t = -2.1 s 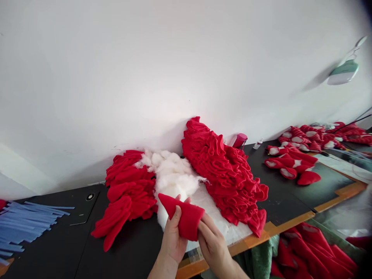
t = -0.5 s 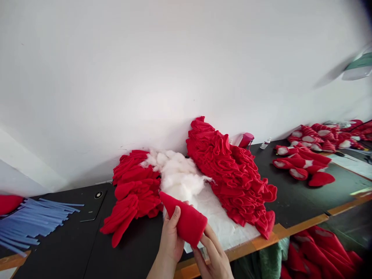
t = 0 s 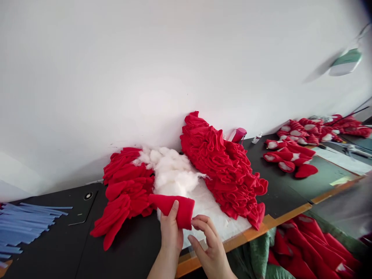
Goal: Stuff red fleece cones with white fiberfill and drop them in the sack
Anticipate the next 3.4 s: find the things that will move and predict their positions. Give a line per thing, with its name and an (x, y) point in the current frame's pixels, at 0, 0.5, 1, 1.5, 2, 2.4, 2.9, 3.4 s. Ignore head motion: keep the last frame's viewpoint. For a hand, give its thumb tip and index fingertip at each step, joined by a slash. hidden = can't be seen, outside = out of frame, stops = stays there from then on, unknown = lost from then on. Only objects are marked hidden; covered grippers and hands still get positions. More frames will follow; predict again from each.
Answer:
red fleece cone: (176, 209) (181, 191) (192, 181) (180, 180) (171, 193) (170, 199) (173, 191) (177, 191)
white fiberfill tuft: hidden hidden (205, 156) (190, 181) (186, 192) hidden hidden hidden
left hand: (179, 201)/(174, 199) (184, 186)/(175, 175) (196, 178)/(192, 172) (173, 172)/(182, 170) (164, 187)/(171, 184) (167, 193)/(168, 189) (173, 198)/(166, 192) (173, 199)/(168, 194)
right hand: (191, 236)/(189, 229) (186, 184)/(180, 177) (204, 155)/(200, 154) (193, 183)/(185, 178) (190, 192)/(188, 183) (185, 199)/(181, 194) (178, 202)/(180, 195) (185, 200)/(186, 191)

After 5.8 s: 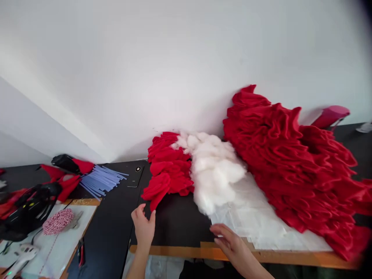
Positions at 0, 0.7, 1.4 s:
red fleece cone: (158, 199) (182, 204) (183, 205)
left hand: (154, 208)/(147, 204) (196, 211)/(189, 200) (219, 202)/(221, 193)
right hand: (218, 237)/(212, 231) (228, 191)/(227, 188) unknown

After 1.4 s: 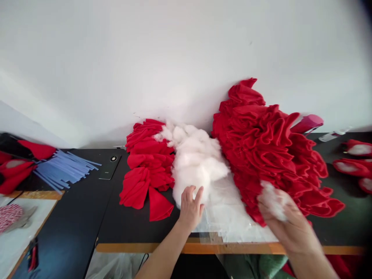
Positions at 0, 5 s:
red fleece cone: (159, 205) (220, 248)
left hand: (197, 203)/(200, 194) (225, 235)/(211, 202)

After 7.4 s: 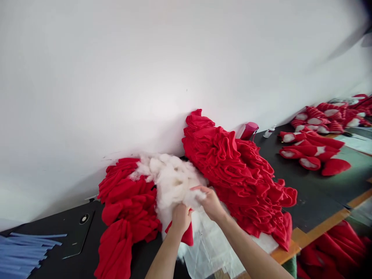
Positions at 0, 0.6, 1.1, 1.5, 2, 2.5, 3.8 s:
red fleece cone: (184, 232) (216, 263) (213, 271) (190, 238) (206, 261) (206, 259) hidden
white fiberfill tuft: (197, 196) (207, 202) (213, 228) (220, 255) hidden hidden hidden
left hand: (197, 209)/(196, 211) (218, 230)/(223, 226) (203, 235)/(201, 227) (171, 217)/(173, 210) (189, 230)/(188, 219) (188, 229)/(194, 226) unknown
right hand: (196, 191)/(192, 188) (210, 203)/(208, 194) unknown

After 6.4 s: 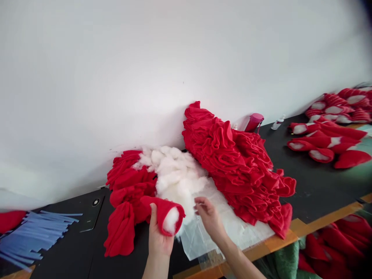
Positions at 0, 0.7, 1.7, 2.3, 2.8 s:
red fleece cone: hidden (193, 190) (192, 203) (222, 236) (195, 206)
white fiberfill tuft: hidden (214, 175) (253, 210) (228, 196) (202, 233)
right hand: (194, 202)/(194, 201) (219, 175)/(215, 176) (254, 198)/(254, 191) (229, 189)/(228, 191) (210, 233)/(203, 228)

